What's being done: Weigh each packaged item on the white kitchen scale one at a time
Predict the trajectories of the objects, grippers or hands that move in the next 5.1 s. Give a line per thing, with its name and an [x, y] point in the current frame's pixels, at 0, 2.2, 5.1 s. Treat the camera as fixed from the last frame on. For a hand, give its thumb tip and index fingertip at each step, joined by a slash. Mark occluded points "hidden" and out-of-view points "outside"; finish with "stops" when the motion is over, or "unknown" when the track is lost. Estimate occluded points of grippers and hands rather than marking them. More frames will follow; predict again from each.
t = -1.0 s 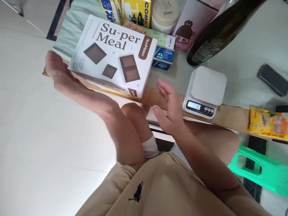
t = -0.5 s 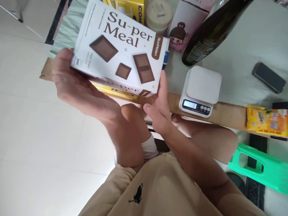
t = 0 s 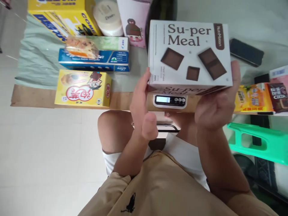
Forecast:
white Su-per Meal box: [189, 56] [208, 62] hidden
left hand: [149, 115]/[154, 76] [170, 96]/[166, 75] [51, 98]/[52, 92]
right hand: [220, 96]/[231, 63] [200, 94]/[209, 77] [102, 112]/[108, 94]

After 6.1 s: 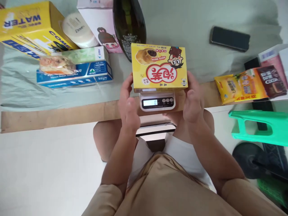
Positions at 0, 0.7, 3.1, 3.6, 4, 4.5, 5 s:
yellow cream puff box: [160, 67] [157, 69] hidden outside stops
left hand: [130, 98]/[134, 76] [107, 87]/[116, 93] unknown
right hand: [190, 91]/[183, 71] [206, 84]/[203, 69] unknown

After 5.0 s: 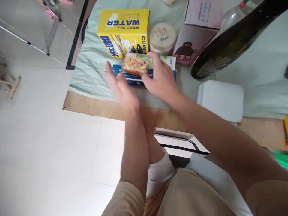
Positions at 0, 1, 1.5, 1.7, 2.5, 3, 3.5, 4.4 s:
clear-wrapped pastry snack: [136, 65] [233, 100] [228, 99] [228, 99] [228, 99] [227, 98] outside outside
left hand: [111, 77]/[105, 62] [230, 115]/[221, 100] [204, 95]/[197, 95] [196, 98]/[195, 101] [191, 96]/[189, 94] [184, 99]/[181, 95] [186, 103]/[180, 95] [185, 96]/[178, 94]
right hand: [143, 74]/[143, 55] [239, 110]/[244, 95] [276, 111]/[279, 97] [276, 110]/[272, 97] [240, 109]/[252, 94] [223, 109]/[238, 96] outside outside

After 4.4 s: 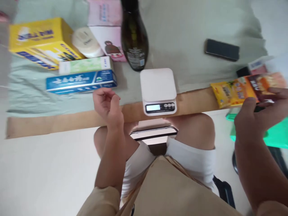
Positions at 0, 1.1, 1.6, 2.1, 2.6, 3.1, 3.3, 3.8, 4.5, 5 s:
blue Yunnan Baiyao toothpaste box: [81, 82] [78, 87] [152, 76] [160, 79] stops
right hand: [240, 94]/[260, 92] [104, 93]/[106, 77] [187, 88]/[191, 74] [201, 84]/[201, 72] [208, 82]/[209, 73] [208, 80]/[208, 73] [207, 81]/[208, 74] [208, 82]/[206, 75] [196, 83]/[191, 71] [177, 91]/[194, 71]

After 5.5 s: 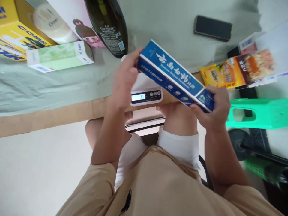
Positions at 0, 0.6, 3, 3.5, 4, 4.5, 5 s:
blue Yunnan Baiyao toothpaste box: [176, 76] [200, 75] [186, 66] stops
light green and white toothpaste box: [60, 56] [60, 56] [66, 72] [137, 63] [142, 67] stops
left hand: [133, 64]/[143, 50] [143, 73]/[160, 61] outside/[22, 76] [58, 56]/[94, 66] [79, 65]/[103, 73] [93, 63]/[56, 49] [88, 76]/[78, 67]
right hand: [186, 107]/[201, 91] [199, 97]/[212, 96] [84, 87]/[84, 63] [163, 87]/[170, 70] [169, 82]/[173, 68] [177, 85]/[178, 72] [173, 85]/[175, 73]

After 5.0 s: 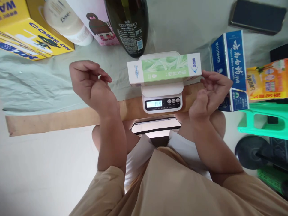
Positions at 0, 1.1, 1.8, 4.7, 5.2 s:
light green and white toothpaste box: [164, 69] [165, 71] [250, 71] [256, 73] [256, 73]
dark green pump bottle: [128, 26] [128, 26] [128, 26] [177, 39] [175, 42]
left hand: [104, 80]/[94, 71] [30, 60]/[91, 82] [37, 72]/[84, 79] [159, 87]/[150, 57] [116, 70]/[118, 54]
right hand: [200, 93]/[205, 79] [165, 85]/[161, 65] [239, 85]/[272, 62] [184, 80]/[187, 59] [193, 75]/[188, 52]

